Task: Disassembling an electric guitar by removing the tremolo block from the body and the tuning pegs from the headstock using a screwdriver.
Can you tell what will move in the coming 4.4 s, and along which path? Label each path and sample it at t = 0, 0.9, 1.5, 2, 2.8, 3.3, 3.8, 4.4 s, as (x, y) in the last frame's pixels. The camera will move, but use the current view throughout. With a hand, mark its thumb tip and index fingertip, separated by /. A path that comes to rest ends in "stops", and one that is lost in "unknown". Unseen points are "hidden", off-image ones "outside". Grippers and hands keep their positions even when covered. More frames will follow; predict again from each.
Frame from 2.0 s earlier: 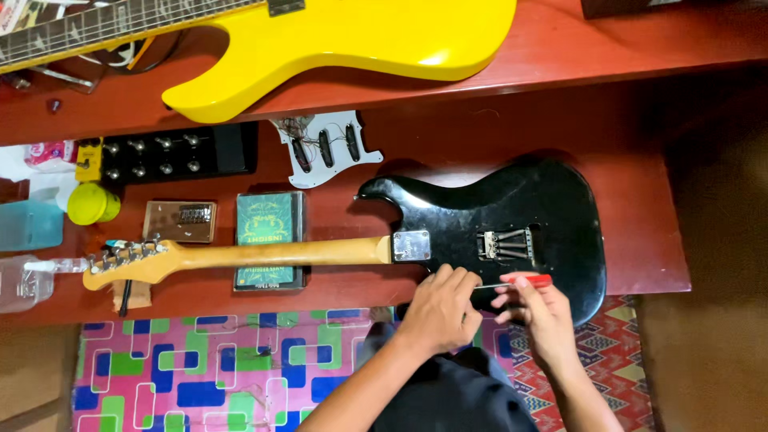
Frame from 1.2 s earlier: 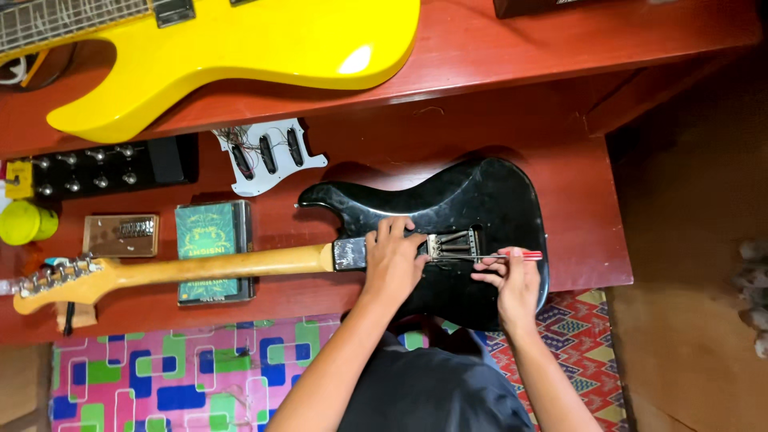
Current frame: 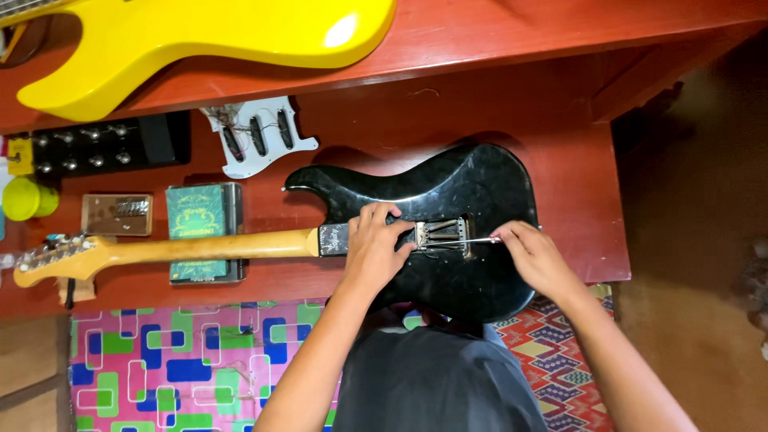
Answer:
red-handled screwdriver: (473, 241) (476, 246) (475, 244) (475, 232) (472, 227) (473, 228) (472, 224) (472, 218)
right hand: (501, 226)/(495, 229) (498, 252)/(491, 240) (502, 249)/(501, 233) (498, 239)/(498, 225) (495, 228)/(491, 221) (500, 222)/(494, 218) (500, 219)/(494, 216) (496, 207)/(492, 207)

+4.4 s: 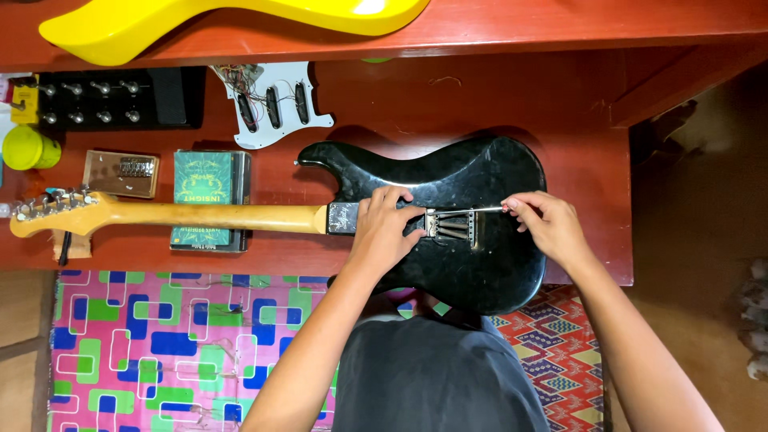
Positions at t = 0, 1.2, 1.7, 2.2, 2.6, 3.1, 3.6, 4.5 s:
right hand: (511, 201)/(506, 201) (511, 211)/(509, 229) (509, 203)/(504, 198) (517, 208)/(520, 189) (510, 213)/(502, 218) (500, 218)/(505, 230) (511, 208)/(510, 226) (509, 229)/(512, 203)

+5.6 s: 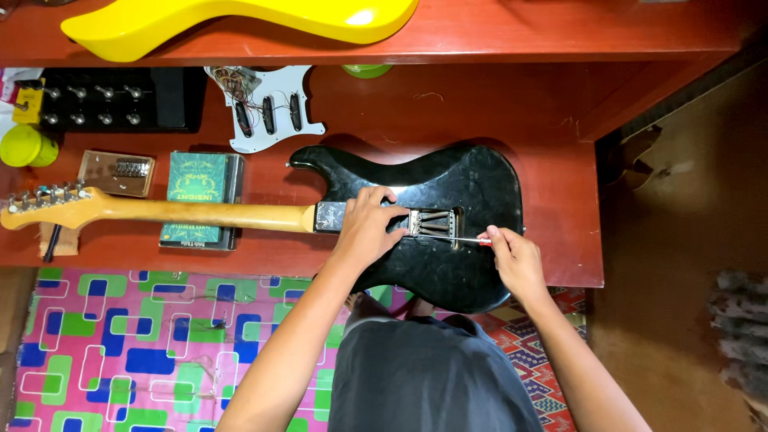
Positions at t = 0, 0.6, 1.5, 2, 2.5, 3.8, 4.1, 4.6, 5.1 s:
red-handled screwdriver: (463, 239) (465, 235) (465, 232) (470, 230) (473, 217) (465, 213) stops
right hand: (494, 229)/(483, 238) (494, 217)/(488, 236) (499, 223)/(486, 227) (492, 238)/(491, 222) (506, 209)/(497, 208) (501, 205)/(493, 207) (498, 200)/(488, 201) (499, 209)/(495, 223) (488, 214)/(491, 204)

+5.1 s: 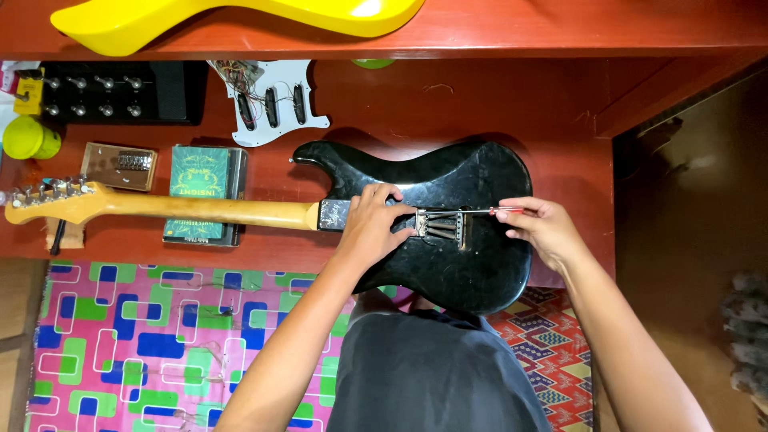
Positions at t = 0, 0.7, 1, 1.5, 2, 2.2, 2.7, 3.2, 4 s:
red-handled screwdriver: (476, 211) (479, 221) (475, 230) (475, 230) (473, 233) (471, 235) (477, 226) (499, 248) (490, 231)
right hand: (498, 215)/(501, 204) (505, 220)/(503, 203) (503, 221)/(497, 219) (505, 221)/(499, 223) (511, 218)/(495, 229) (499, 232)/(502, 224) (504, 232)/(506, 212) (439, 233)/(443, 230) (478, 210)/(462, 198)

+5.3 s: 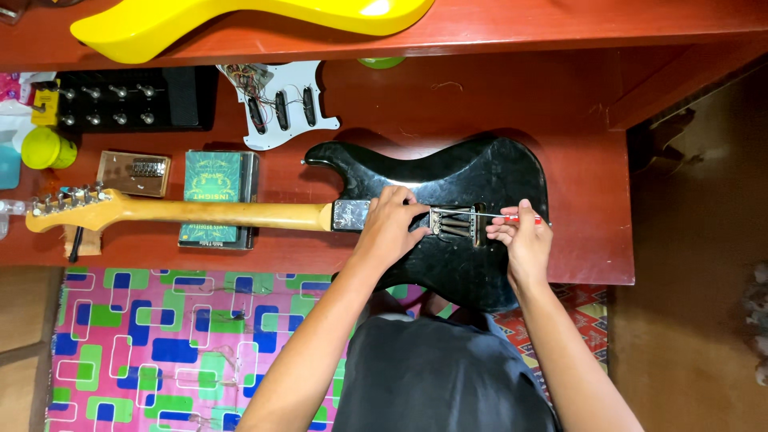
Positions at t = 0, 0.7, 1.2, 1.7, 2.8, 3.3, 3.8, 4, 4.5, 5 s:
right hand: (527, 201)/(503, 211) (524, 200)/(502, 210) (526, 196)/(502, 208) (527, 196)/(503, 208) (528, 200)/(505, 210) (527, 199)/(504, 210) (527, 198)/(506, 209) (527, 198)/(505, 209) (510, 202)/(511, 207) (517, 200)/(516, 190)

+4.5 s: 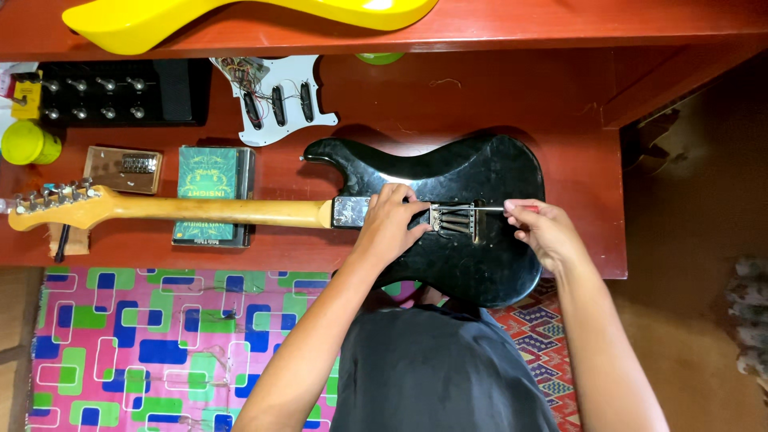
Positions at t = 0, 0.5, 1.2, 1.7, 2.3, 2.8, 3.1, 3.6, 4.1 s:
red-handled screwdriver: (487, 209) (488, 203) (491, 226) (488, 227) (488, 226) (490, 221) (490, 219) (545, 209) (508, 218)
left hand: (426, 230)/(428, 210) (425, 231)/(427, 210) (424, 230)/(425, 210) (425, 230)/(426, 209) (425, 230)/(427, 209) (425, 231)/(427, 211) (426, 230)/(428, 210) (423, 230)/(425, 210) (435, 227)/(437, 223)
right hand: (508, 200)/(509, 204) (516, 197)/(514, 187) (523, 219)/(516, 215) (523, 221)/(516, 220) (524, 219)/(516, 219) (518, 221)/(522, 204) (519, 222)/(523, 207) (544, 205)/(545, 178) (455, 230)/(465, 230)

